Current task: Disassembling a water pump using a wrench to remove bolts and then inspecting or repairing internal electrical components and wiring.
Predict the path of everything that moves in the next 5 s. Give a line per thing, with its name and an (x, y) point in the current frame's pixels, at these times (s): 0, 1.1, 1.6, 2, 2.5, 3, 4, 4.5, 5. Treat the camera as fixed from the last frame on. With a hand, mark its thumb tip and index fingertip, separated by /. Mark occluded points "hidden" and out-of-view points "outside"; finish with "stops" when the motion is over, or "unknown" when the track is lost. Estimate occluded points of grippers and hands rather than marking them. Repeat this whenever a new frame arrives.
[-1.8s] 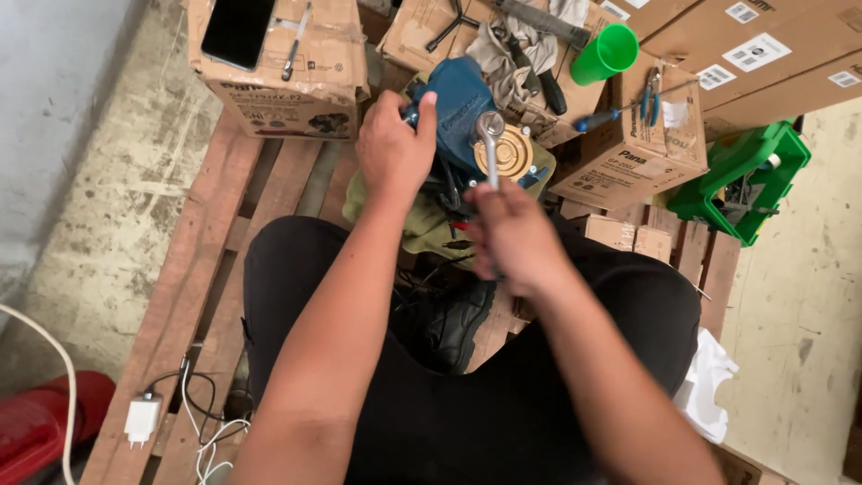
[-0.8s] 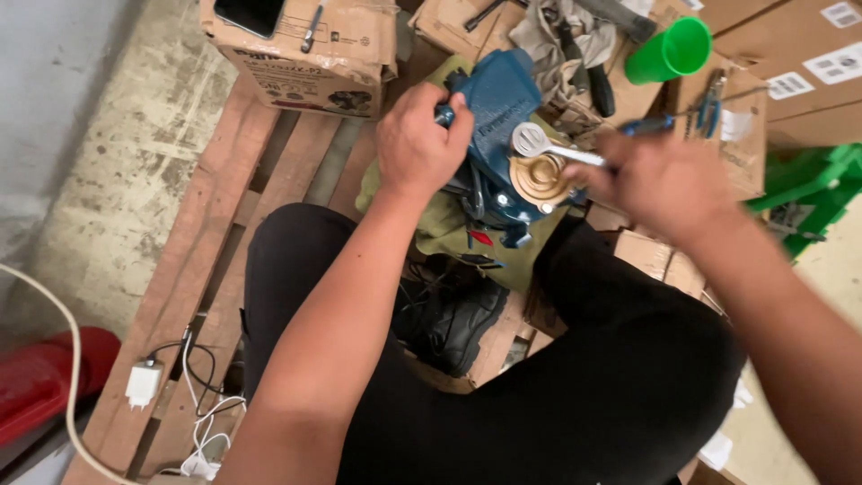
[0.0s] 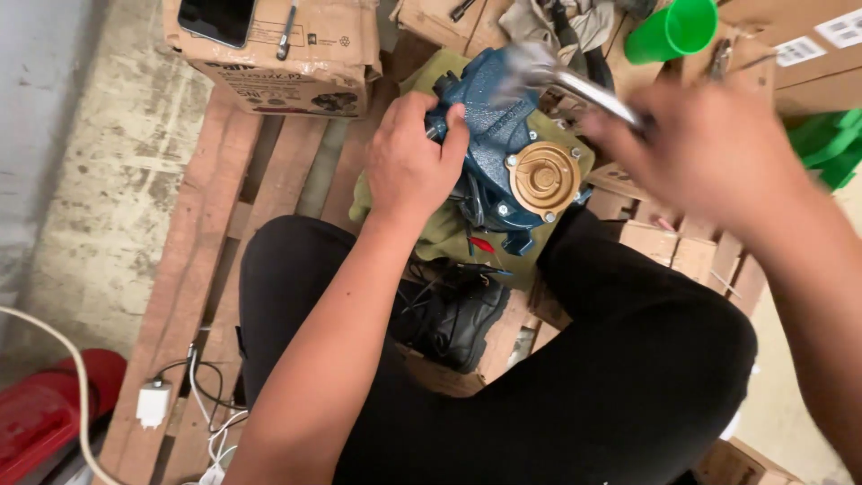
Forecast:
silver ratchet wrench: (609, 104) (558, 283) (589, 275) (599, 269) (603, 249) (611, 243) (644, 276) (610, 282) (598, 269)
blue water pump with brass cover: (508, 151) (509, 148) (514, 156) (520, 158) (511, 152) (506, 143) (480, 140) (504, 161) (500, 182)
left hand: (454, 111)/(435, 104) (463, 115)/(427, 104) (491, 106)/(465, 65) (515, 120)/(495, 72) (467, 136)/(474, 87) (439, 113)/(422, 87) (417, 66)/(429, 51) (432, 144)/(407, 122) (461, 209)/(400, 169)
right hand: (592, 118)/(634, 148) (545, 310)/(550, 328) (575, 292)/(582, 332) (585, 289)/(608, 324) (600, 268)/(610, 270) (598, 264)/(623, 266) (647, 283)/(653, 271) (618, 308)/(595, 306) (587, 287)/(565, 282)

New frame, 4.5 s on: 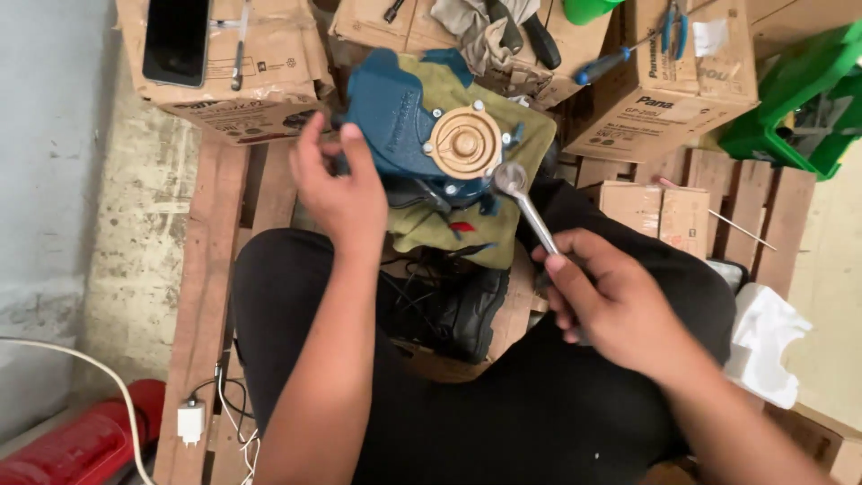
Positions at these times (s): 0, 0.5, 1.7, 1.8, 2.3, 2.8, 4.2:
silver ratchet wrench: (543, 236) (522, 223) (454, 219) (456, 217) (473, 231) (490, 261) (474, 212)
blue water pump with brass cover: (426, 136) (420, 151) (424, 148) (424, 147) (424, 153) (418, 150) (418, 158)
left hand: (349, 132)/(323, 116) (383, 188)/(322, 160) (431, 185)/(459, 84) (431, 200)/(460, 84) (417, 173)/(463, 89) (403, 170)/(480, 114) (434, 157)/(439, 85)
right hand: (552, 260)/(535, 263) (512, 243)/(497, 242) (434, 214)/(418, 228) (436, 216)/(417, 232) (448, 231)/(443, 263) (484, 274)/(505, 307) (466, 217)/(436, 245)

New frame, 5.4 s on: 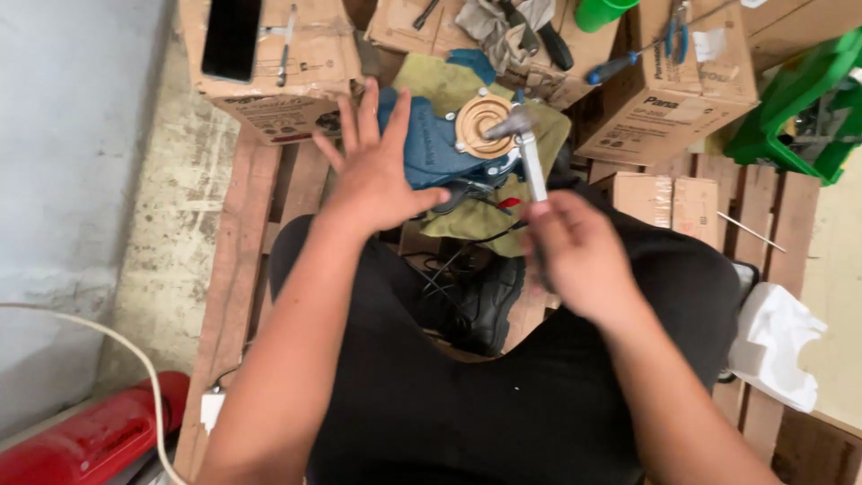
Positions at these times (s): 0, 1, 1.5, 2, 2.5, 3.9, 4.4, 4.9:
silver ratchet wrench: (537, 189) (459, 196) (507, 102) (606, 67) (615, 85) (534, 129) (540, 117) (572, 161)
black Y-shaped socket wrench: (427, 12) (427, 12) (427, 12) (427, 12) (427, 12) outside outside outside
left hand: (446, 194)/(410, 82) (442, 191)/(403, 94) (441, 192)/(400, 94) (481, 162)/(481, 130) (519, 142)/(516, 145) (441, 12)/(431, 8) outside (486, 26)/outside
right hand: (535, 200)/(529, 220) (442, 208)/(444, 218) (528, 103)/(525, 82) (605, 92)/(607, 87) (615, 102)/(608, 105) (539, 135)/(532, 121) (543, 112)/(538, 103) (578, 53)/(577, 37)

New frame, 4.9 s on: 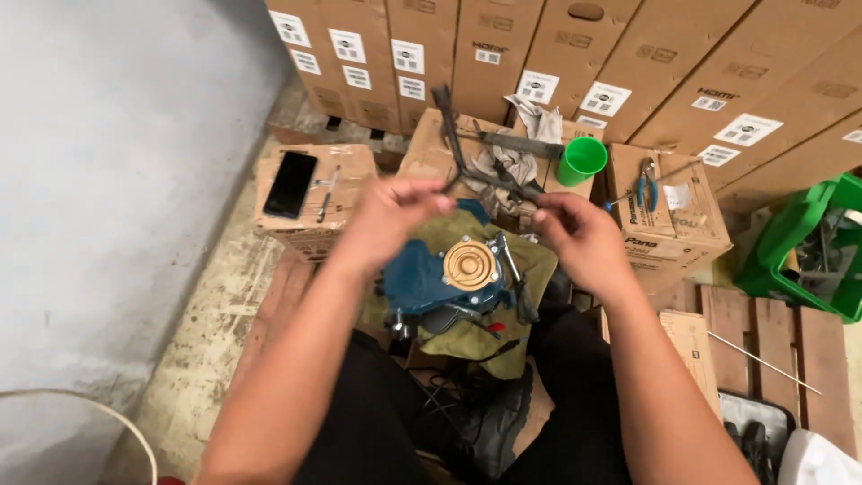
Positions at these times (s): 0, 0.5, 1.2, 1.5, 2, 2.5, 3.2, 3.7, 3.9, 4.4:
black Y-shaped socket wrench: (463, 171) (504, 232) (498, 247) (503, 252) (500, 250) (506, 255) (496, 255) (494, 257) (493, 264) (498, 245)
left hand: (452, 207)/(450, 178) (496, 275)/(497, 248) (496, 267)/(504, 257) (499, 273)/(505, 260) (499, 269)/(495, 274) (504, 278)/(504, 271) (502, 279)/(499, 280) (498, 277)/(496, 268) (494, 276)/(490, 276) (495, 274)/(496, 270)
right hand: (534, 219)/(534, 207) (516, 230)/(501, 217) (503, 257)/(499, 238) (506, 261)/(501, 244) (486, 267)/(500, 255) (502, 269)/(503, 256) (492, 275)/(490, 253) (493, 269)/(493, 269) (489, 277)/(489, 258) (498, 259)/(494, 246)

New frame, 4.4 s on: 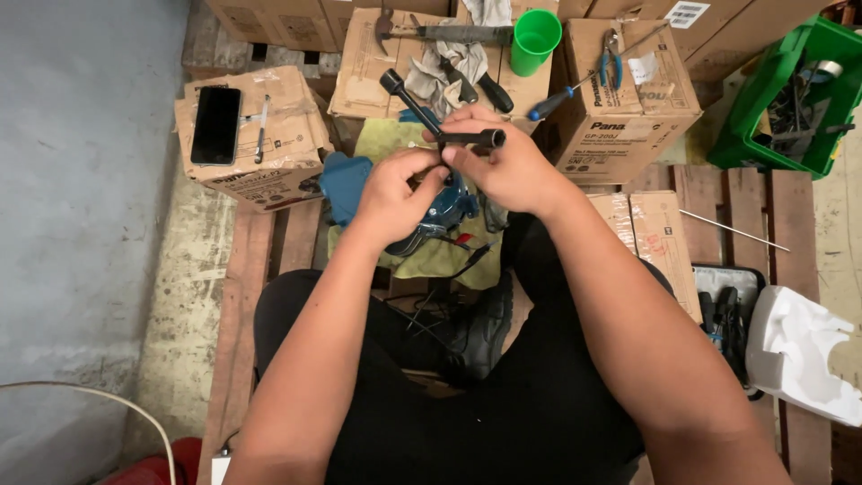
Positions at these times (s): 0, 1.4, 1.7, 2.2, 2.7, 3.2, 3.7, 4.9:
black Y-shaped socket wrench: (442, 137) (450, 147) (451, 145) (438, 157) (441, 155) (441, 132) (465, 88) (396, 116)
left hand: (445, 172)/(447, 168) (443, 180)/(443, 153) (447, 178)/(451, 167) (452, 176)/(435, 170) (445, 173)/(433, 181) (438, 189)/(445, 152) (436, 167)/(436, 147) (401, 138)/(396, 153)
right hand: (443, 152)/(437, 138) (429, 167)/(435, 162) (434, 163)/(452, 143) (434, 171)/(440, 156) (430, 179)/(430, 156) (441, 142)/(437, 137) (456, 101)/(447, 91) (393, 128)/(402, 116)

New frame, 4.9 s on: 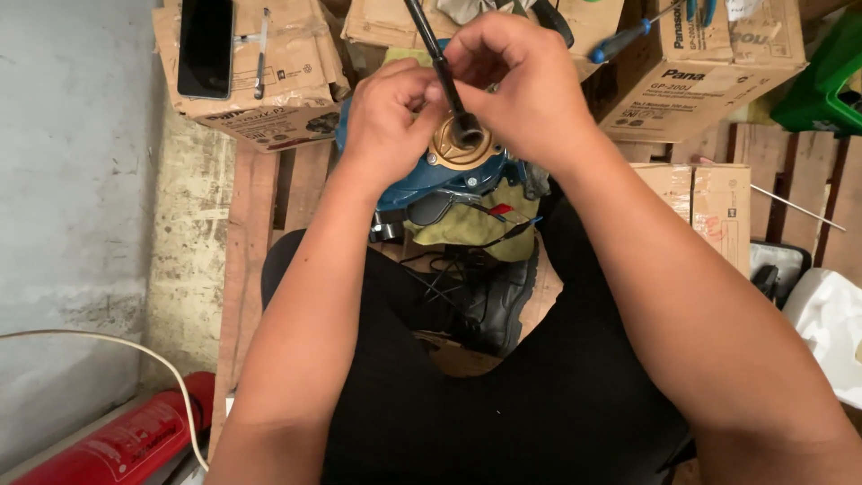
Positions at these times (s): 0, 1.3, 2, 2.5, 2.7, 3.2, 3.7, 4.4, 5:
black Y-shaped socket wrench: (440, 63) (450, 61) (449, 58) (442, 64) (441, 50) (458, 44) (443, 48) (465, 44) (453, 41)
left hand: (442, 92)/(434, 111) (449, 84)/(433, 110) (451, 94)/(458, 104) (454, 96)/(445, 107) (460, 94)/(452, 97) (458, 96)/(466, 80) (469, 90)/(456, 81) (453, 96)/(428, 107) (465, 86)/(435, 101)
right hand: (437, 82)/(451, 67) (435, 69)/(432, 50) (434, 80)/(446, 38) (441, 23)/(421, 64) (465, 55)/(444, 37) (440, 65)/(472, 64) (448, 60)/(439, 46) (462, 8)/(431, 19) (444, 53)/(435, 33)

